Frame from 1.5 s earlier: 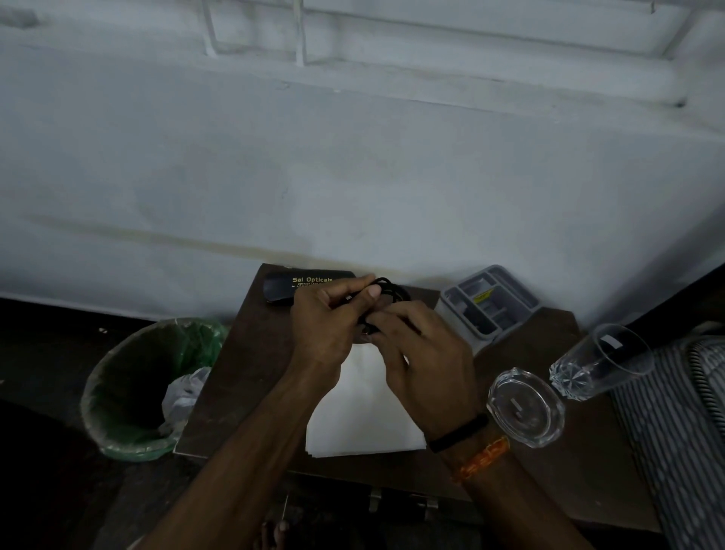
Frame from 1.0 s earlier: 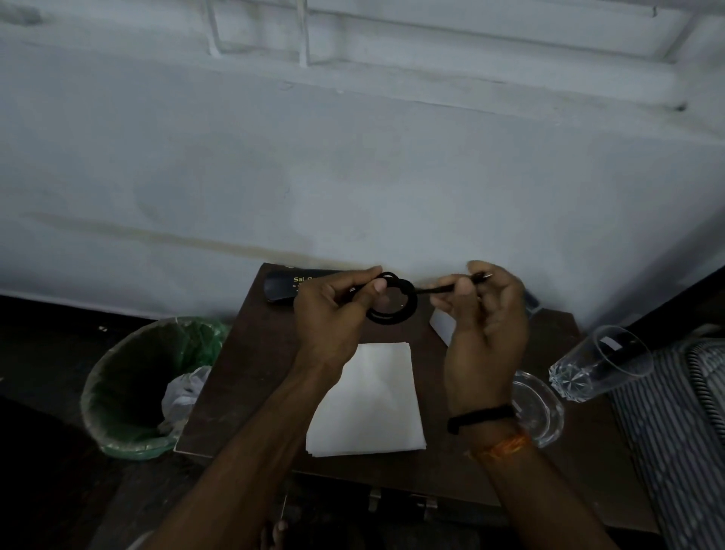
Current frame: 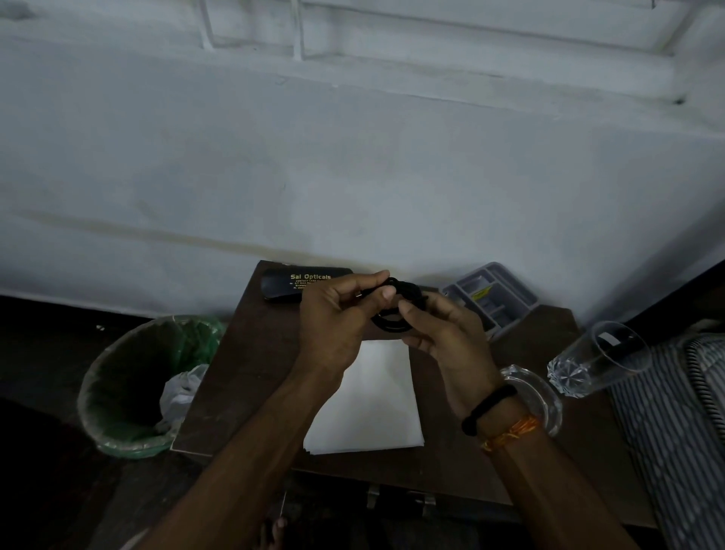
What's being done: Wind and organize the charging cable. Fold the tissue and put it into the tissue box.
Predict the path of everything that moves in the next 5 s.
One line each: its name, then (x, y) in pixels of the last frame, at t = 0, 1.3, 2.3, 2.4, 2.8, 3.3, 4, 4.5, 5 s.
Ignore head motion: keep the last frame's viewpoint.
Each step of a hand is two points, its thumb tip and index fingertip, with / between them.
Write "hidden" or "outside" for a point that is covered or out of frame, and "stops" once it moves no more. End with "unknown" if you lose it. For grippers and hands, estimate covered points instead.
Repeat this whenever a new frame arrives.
coiled black charging cable: (394, 304) (392, 327) (378, 311) (375, 314) (374, 308) stops
stack of white tissues: (365, 397) (365, 397) (365, 397) (365, 397) (365, 397) (361, 393) (356, 392) (375, 359) (382, 323)
left hand: (388, 292)/(384, 272) (380, 309)/(369, 317) (358, 324)/(356, 319) (360, 330)/(358, 324) (336, 344)/(335, 325) (331, 377)/(333, 356) (326, 375)/(332, 367) (346, 317)/(329, 327) (361, 319)/(368, 289)
right hand: (404, 304)/(398, 292) (402, 333)/(407, 313) (393, 313)/(394, 317) (390, 309)/(390, 312) (416, 353)/(417, 346) (387, 380)/(406, 373) (387, 380)/(398, 341) (413, 355)/(411, 333) (398, 345)/(394, 315)

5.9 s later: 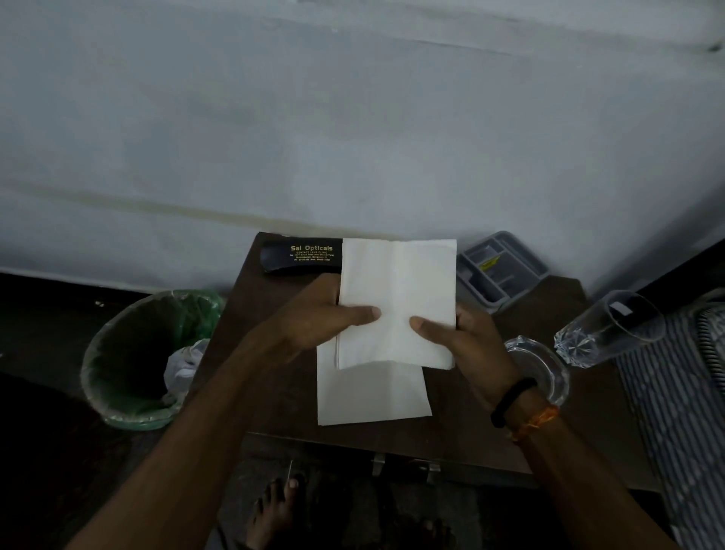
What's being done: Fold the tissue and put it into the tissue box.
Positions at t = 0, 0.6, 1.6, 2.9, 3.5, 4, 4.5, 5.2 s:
stack of white tissues: (397, 303) (416, 297) (427, 300) (446, 314) (444, 319) (459, 306) (556, 271) (588, 245)
gray plastic compartment box: (501, 271) (501, 271) (501, 271) (501, 271) (501, 271) (501, 271) (501, 271) (485, 284)
left hand: (378, 313)/(385, 292) (379, 313)/(395, 294) (360, 308)/(367, 296) (379, 319)/(399, 334) (430, 340)/(436, 320) (443, 336)/(432, 312) (451, 294)/(423, 290) (472, 316)/(449, 251)
right hand: (416, 321)/(411, 302) (452, 301)/(433, 290) (472, 296)/(481, 303) (476, 303)/(475, 283) (488, 295)/(492, 286) (450, 305)/(446, 294) (535, 283)/(538, 275) (559, 269)/(565, 265)

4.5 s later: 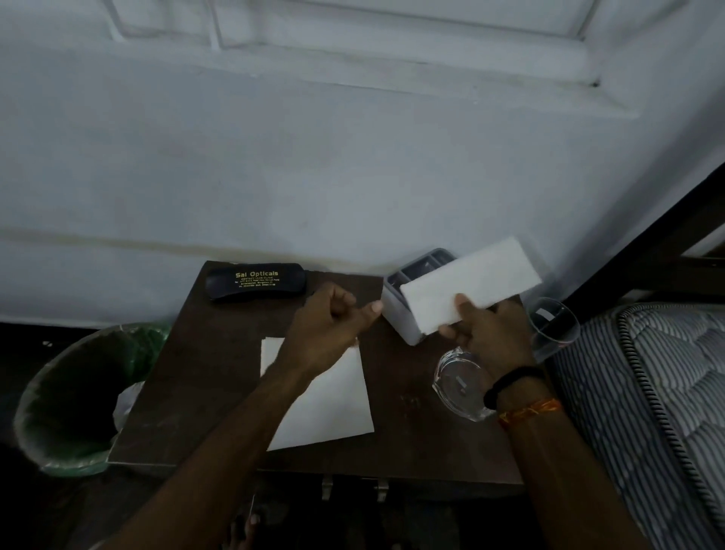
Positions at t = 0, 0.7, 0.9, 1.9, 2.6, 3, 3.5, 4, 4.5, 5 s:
stack of white tissues: (470, 284) (496, 258) (482, 245) (431, 235) (431, 245) (430, 234) (429, 239) (431, 240) (425, 248) (422, 247)
gray plastic compartment box: (416, 288) (416, 299) (408, 304) (402, 311) stops
left hand: (380, 311)/(358, 308) (408, 330)/(387, 270) (381, 334)/(377, 269) (404, 257)/(394, 259) (407, 267)/(398, 259) (406, 268)/(402, 259) (407, 277)/(394, 259) (405, 274)/(395, 252) (409, 268)/(401, 255) (402, 265)/(403, 244)
right hand: (458, 296)/(459, 288) (479, 281)/(483, 277) (471, 266)/(479, 274) (434, 271)/(442, 280) (429, 276)/(438, 281) (432, 272)/(446, 283) (424, 275)/(440, 282) (425, 274)/(435, 262) (422, 277)/(430, 268) (418, 276)/(424, 264)

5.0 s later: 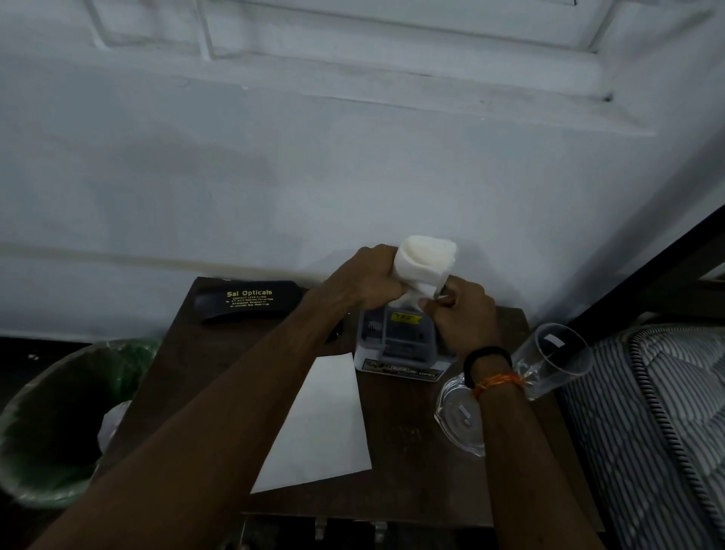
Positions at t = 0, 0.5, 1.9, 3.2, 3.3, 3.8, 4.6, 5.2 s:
stack of white tissues: (424, 269) (422, 271) (418, 282) stops
stack of white tissues: (317, 424) (317, 424) (317, 424) (317, 424) (307, 420) (299, 419) (303, 360) (309, 344)
left hand: (402, 287)/(404, 264) (408, 293)/(404, 267) (406, 292)/(394, 288) (288, 412)/(283, 380) (288, 415)/(285, 381) (282, 406)/(281, 372) (258, 316)/(265, 335) (289, 354)/(295, 323)
right hand: (420, 299)/(426, 286) (424, 279)/(438, 269) (425, 297)/(438, 303) (333, 420)/(355, 390) (331, 418)/(365, 381) (324, 399)/(344, 390) (321, 369)/(324, 344) (329, 354)/(326, 317)

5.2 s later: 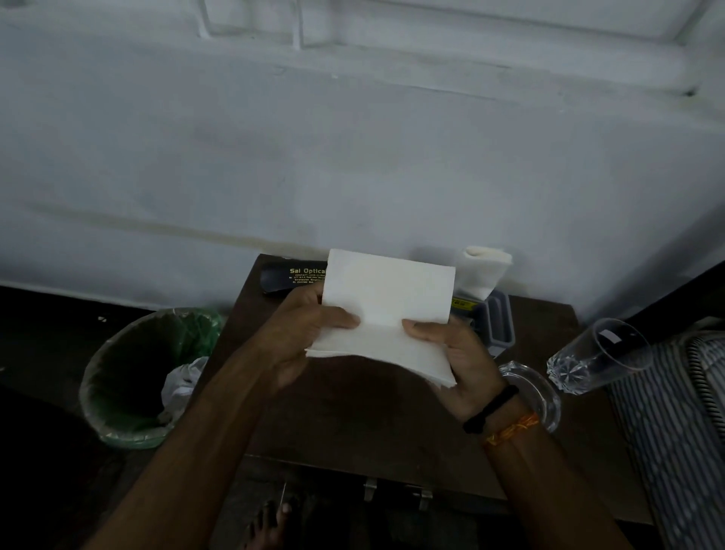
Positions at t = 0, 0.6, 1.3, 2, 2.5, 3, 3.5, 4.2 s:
stack of white tissues: (384, 316) (409, 323) (407, 318) (428, 323) (433, 318) (439, 311) (467, 284) (490, 272)
left hand: (360, 326)/(363, 299) (358, 313)/(382, 306) (367, 311)/(378, 315) (398, 339)/(403, 318) (398, 339)/(404, 315) (405, 337)/(390, 294) (432, 322)/(406, 272) (469, 286)/(449, 294)
right hand: (400, 328)/(393, 295) (428, 316)/(419, 310) (469, 289)/(448, 314) (459, 302)/(448, 296) (479, 287)/(457, 285) (489, 301)/(478, 304) (466, 307)/(461, 301) (481, 309)/(501, 303)

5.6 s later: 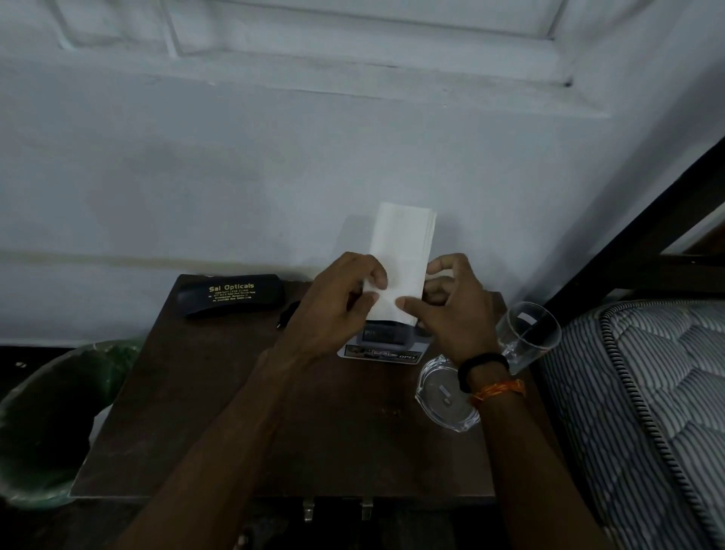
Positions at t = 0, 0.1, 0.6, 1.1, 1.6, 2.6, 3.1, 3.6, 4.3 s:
stack of white tissues: (400, 263) (399, 267) (396, 267) (400, 272) (397, 279) (394, 284) (394, 284) (390, 293) (392, 294)
left hand: (376, 292)/(382, 278) (373, 296)/(389, 276) (377, 300)/(390, 253) (371, 305)/(385, 288) (371, 312)/(377, 305) (368, 325)/(377, 322) (372, 286)/(352, 283) (371, 281)/(361, 265) (374, 285)/(369, 245)
right hand: (396, 302)/(427, 273) (396, 303)/(429, 263) (409, 294)/(407, 279) (402, 303)/(420, 264) (402, 308)/(406, 296) (402, 306)/(406, 300) (412, 279)/(417, 278) (406, 282)/(412, 274) (416, 291)/(426, 271)

